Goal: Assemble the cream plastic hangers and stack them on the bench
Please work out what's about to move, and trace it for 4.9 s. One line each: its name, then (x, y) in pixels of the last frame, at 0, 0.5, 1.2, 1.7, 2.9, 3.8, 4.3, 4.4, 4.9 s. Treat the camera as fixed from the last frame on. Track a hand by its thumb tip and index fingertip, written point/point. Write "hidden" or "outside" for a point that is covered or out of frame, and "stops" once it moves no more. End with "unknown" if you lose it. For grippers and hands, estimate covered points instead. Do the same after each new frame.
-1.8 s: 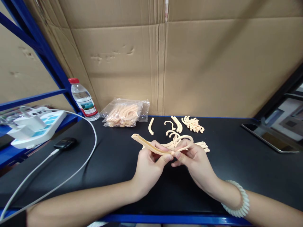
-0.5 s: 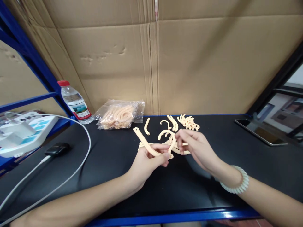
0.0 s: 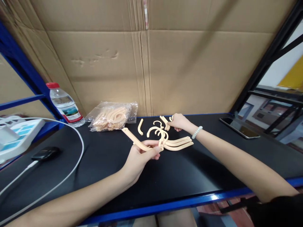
cream hanger hook: (158, 130) (157, 130) (156, 128) (153, 129) (153, 141) (154, 142) (155, 132) stops
cream hanger arm: (166, 121) (167, 121) (170, 116) (166, 117) (165, 128) (164, 131) (164, 128) (164, 128) (166, 129)
right hand: (169, 124)/(173, 128) (171, 126)/(172, 129) (177, 118)/(180, 120) (171, 129)/(171, 131) (163, 146)/(162, 145) (162, 149)/(165, 150) (160, 147)/(166, 148) (161, 146)/(167, 148) (165, 142)/(167, 142)

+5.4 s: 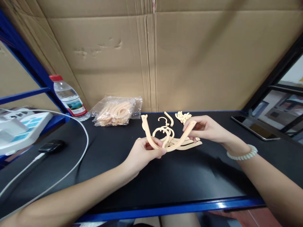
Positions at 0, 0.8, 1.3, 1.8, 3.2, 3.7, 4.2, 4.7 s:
cream hanger arm: (149, 137) (149, 132) (155, 151) stops
cream hanger hook: (163, 129) (169, 115) (170, 129) stops
cream hanger arm: (184, 136) (189, 135) (189, 149) (186, 151) stops
left hand: (168, 152)/(162, 149) (153, 130)/(148, 128) (151, 153)/(150, 149) (149, 151)/(147, 152) (150, 149)/(150, 149) (149, 150)/(151, 149) (150, 151)/(152, 150) (152, 151)/(153, 152)
right hand: (186, 137)/(184, 132) (200, 138)/(203, 134) (202, 147)/(202, 143) (199, 150)/(200, 146) (199, 144)/(197, 141) (201, 146)/(199, 141) stops

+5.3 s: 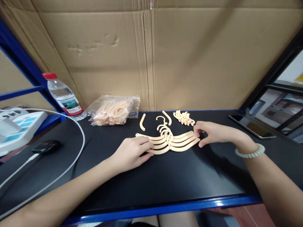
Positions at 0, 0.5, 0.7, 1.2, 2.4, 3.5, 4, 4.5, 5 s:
cream hanger arm: (142, 122) (142, 122) (142, 122) (142, 122) (142, 122) (142, 122) (144, 118) (148, 116) (152, 113)
left hand: (151, 152)/(152, 151) (142, 133)/(136, 139) (138, 130)/(133, 137) (138, 131)/(133, 138) (134, 139)/(132, 140) (137, 131)/(137, 132) (146, 123)/(144, 118) unknown
right hand: (200, 144)/(198, 138) (198, 112)/(203, 116) (197, 113)/(204, 119) (189, 117)/(199, 124) (188, 117)/(197, 124) (178, 116)/(180, 120) (160, 117)/(164, 116) (160, 121)/(162, 118) (166, 114)/(170, 116)

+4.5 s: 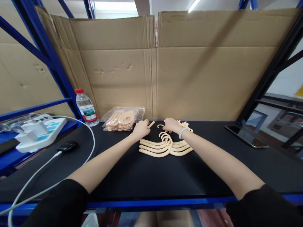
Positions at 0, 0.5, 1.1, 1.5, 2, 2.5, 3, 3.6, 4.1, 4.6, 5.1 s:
cream hanger arm: (152, 124) (156, 121) (148, 131) (148, 138) (146, 141) (148, 145) (148, 148) (146, 145) (145, 142) (144, 140) (141, 148)
cream hanger hook: (161, 125) (167, 123) (177, 118) (171, 129) (170, 127) (168, 127) (168, 129) (169, 129) (167, 128) (164, 128) (161, 131)
right hand: (162, 129)/(164, 126) (168, 122)/(171, 125) (174, 132)/(175, 130) (168, 140)/(170, 140) (167, 141)/(167, 142) (167, 145)/(168, 145) (166, 147)/(168, 148) (165, 146)/(168, 148) (163, 147)/(163, 148) (171, 134)/(171, 139) (176, 121)/(176, 121)

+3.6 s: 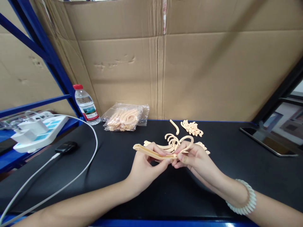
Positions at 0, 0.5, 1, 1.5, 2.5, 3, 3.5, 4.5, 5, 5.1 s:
cream hanger arm: (153, 154) (151, 149) (149, 147) (147, 157) (143, 148) (147, 152) (150, 151) stops
cream hanger hook: (187, 140) (185, 139) (180, 137) (175, 141) (166, 129) (169, 135) (171, 140) (171, 145) stops
cream hanger arm: (176, 126) (176, 126) (176, 126) (176, 126) (178, 123) (189, 136) (185, 140) (183, 144) stops
left hand: (173, 159)/(164, 159) (171, 157)/(163, 156) (172, 158)/(161, 155) (176, 163)/(160, 165) (169, 150)/(169, 145) (173, 156)/(174, 152) (176, 162)/(176, 161) (175, 167)/(173, 165) stops
right hand: (176, 154)/(179, 156) (173, 156)/(173, 156) (183, 139)/(182, 145) (188, 124)/(187, 123) (182, 129)/(186, 133) (180, 153)/(177, 148) (177, 159)/(173, 152) (176, 164)/(173, 156) stops

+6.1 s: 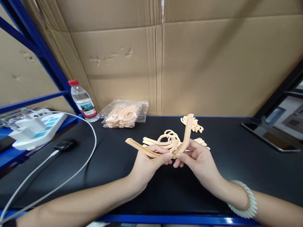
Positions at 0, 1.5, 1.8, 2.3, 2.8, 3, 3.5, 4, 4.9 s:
cream hanger arm: (147, 151) (147, 148) (162, 156) (161, 162) stops
cream hanger hook: (169, 137) (174, 137) (184, 136) (176, 141) (176, 143) (176, 142) stops
cream hanger arm: (187, 137) (194, 148) (202, 157) (195, 159) (194, 162) (195, 163) (194, 160) stops
left hand: (174, 156)/(171, 157) (169, 148)/(166, 148) (162, 153)/(158, 150) (155, 159)/(153, 160) (156, 163)/(154, 163) (157, 164)/(154, 163) (156, 159)/(154, 160) (156, 158)/(155, 159) (157, 160)/(157, 159)
right hand: (174, 153)/(180, 154) (196, 147)/(199, 145) (209, 158)/(209, 153) (202, 158)/(202, 154) (202, 164)/(201, 152) (204, 167)/(202, 154) (204, 159)/(203, 152) (205, 159)/(205, 151) (200, 136)/(205, 139)

